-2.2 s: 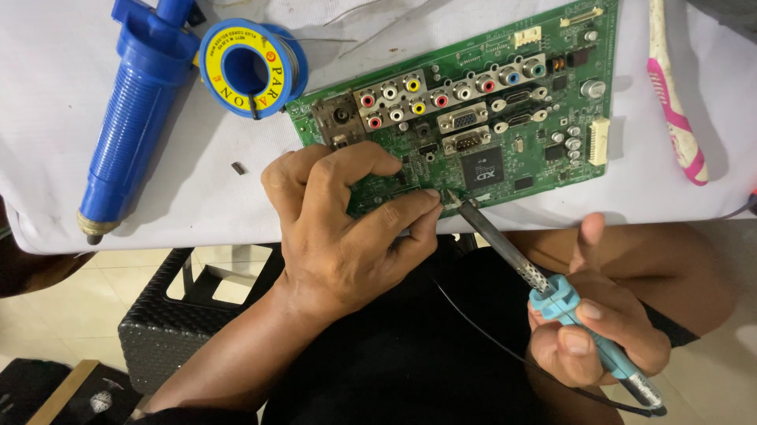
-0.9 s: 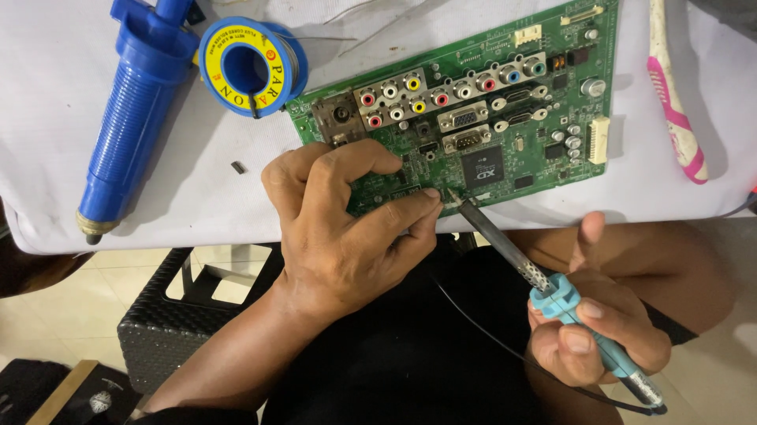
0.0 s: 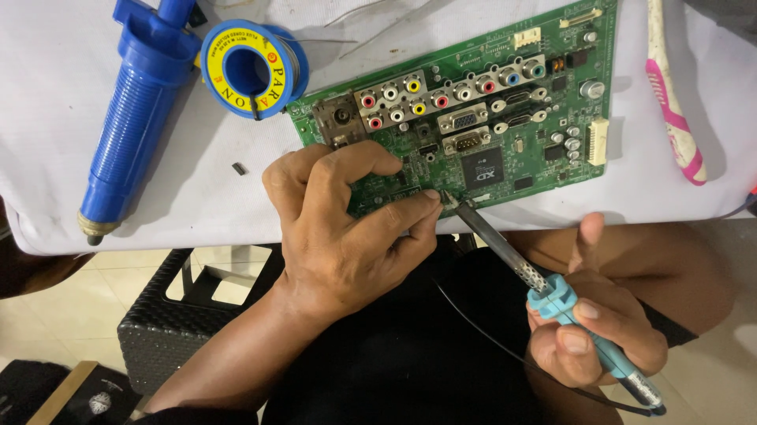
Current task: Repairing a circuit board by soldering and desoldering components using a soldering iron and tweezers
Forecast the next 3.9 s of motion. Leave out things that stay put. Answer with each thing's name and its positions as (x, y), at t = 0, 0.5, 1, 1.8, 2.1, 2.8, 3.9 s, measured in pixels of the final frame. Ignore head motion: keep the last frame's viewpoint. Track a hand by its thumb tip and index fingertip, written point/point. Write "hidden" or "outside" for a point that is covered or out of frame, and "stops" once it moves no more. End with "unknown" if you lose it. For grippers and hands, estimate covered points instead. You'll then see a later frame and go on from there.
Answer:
right hand: (574, 325)/(586, 314) (579, 325)/(584, 313) (577, 324)/(582, 310) (577, 332)/(595, 314) (579, 329)/(582, 316) (585, 335)/(585, 316) (588, 332)/(583, 315)

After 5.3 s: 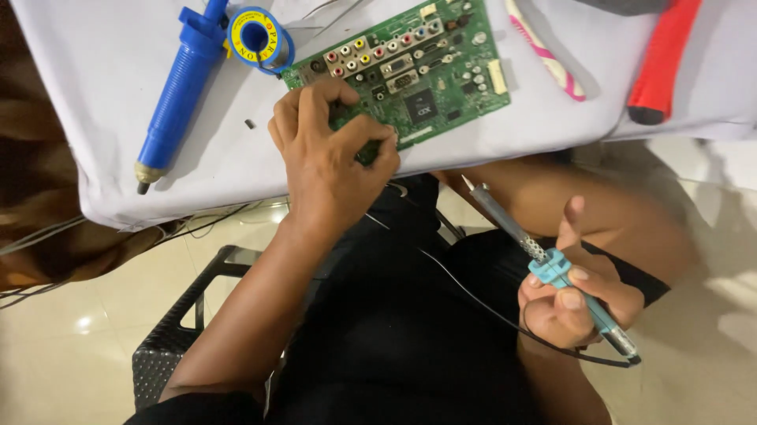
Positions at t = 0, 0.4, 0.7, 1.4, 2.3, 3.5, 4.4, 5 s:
light blue soldering iron: (550, 267) (564, 323) (556, 327) (558, 303) (496, 191) (487, 190) (476, 190) (482, 190)
left hand: (382, 132)/(381, 139) (385, 140)/(385, 140) (381, 147)/(383, 141) (367, 145)/(361, 133) (363, 120)/(368, 120) (370, 122)/(362, 111) (363, 115)/(367, 116) (368, 115)/(367, 117)
right hand: (558, 270)/(569, 305) (586, 347)/(585, 334) (572, 345)/(573, 342) (584, 322)/(584, 314) (515, 215)/(504, 191) (494, 224)/(487, 201) (499, 205)/(496, 189) (503, 203)/(502, 189)

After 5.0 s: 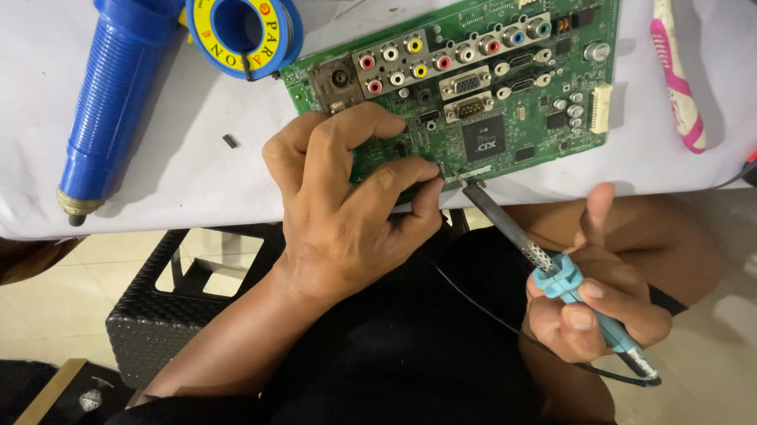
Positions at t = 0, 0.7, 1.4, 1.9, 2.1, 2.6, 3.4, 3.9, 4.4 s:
left hand: (421, 163)/(422, 171) (418, 162)/(424, 171) (406, 158)/(421, 175) (420, 158)/(422, 174) stops

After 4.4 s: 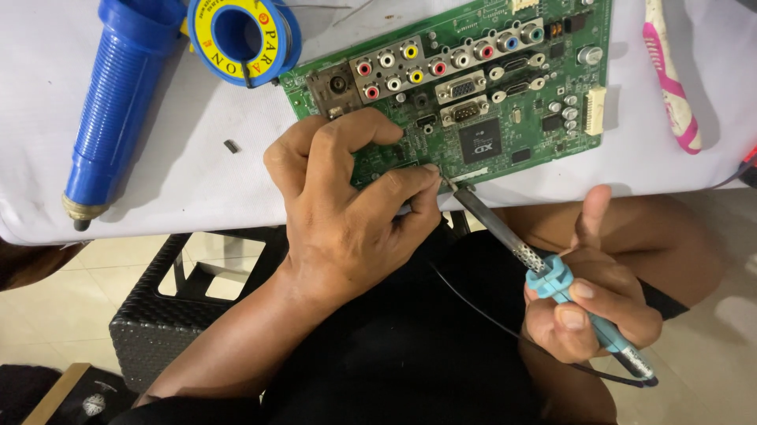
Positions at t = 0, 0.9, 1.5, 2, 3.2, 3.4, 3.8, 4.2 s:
light blue soldering iron: (549, 277) (548, 279) (593, 326) (571, 372) (567, 314) hidden hidden hidden
blue and yellow solder spool: (242, 37) (242, 37) (242, 37) (242, 37) (242, 37) (242, 37) (287, 32) outside
left hand: (409, 160)/(420, 183) (407, 162)/(419, 188) (411, 176)/(419, 200) (412, 203)/(412, 225) (424, 206)/(418, 208) (436, 198)/(423, 175) (330, 105)/(284, 16) (253, 44)/outside
right hand: (582, 306)/(583, 293) (585, 306)/(582, 295) (605, 327)/(619, 363) (591, 395)/(591, 385) (570, 340)/(580, 316) unknown

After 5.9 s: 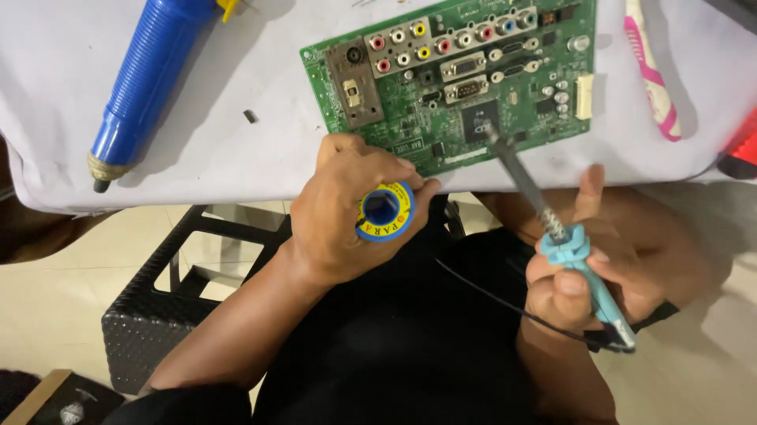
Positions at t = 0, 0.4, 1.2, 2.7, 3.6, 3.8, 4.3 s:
light blue soldering iron: (565, 247) (564, 247) (545, 252) (566, 268) (581, 278) (576, 264) (583, 267)
blue and yellow solder spool: (384, 211) (378, 211) (378, 210) outside hidden hidden hidden
metal tweezers: outside outside outside outside (325, 68) (302, 82) (365, 185)
left hand: (435, 189)/(410, 178) (427, 188)/(394, 175) (420, 186)/(385, 182) outside unknown
right hand: (573, 263)/(576, 276) (565, 259)/(554, 268) (557, 281)/(560, 273) (596, 290)/(587, 283) (604, 295)/(609, 286) (607, 283)/(599, 277) (605, 253)/(603, 285)

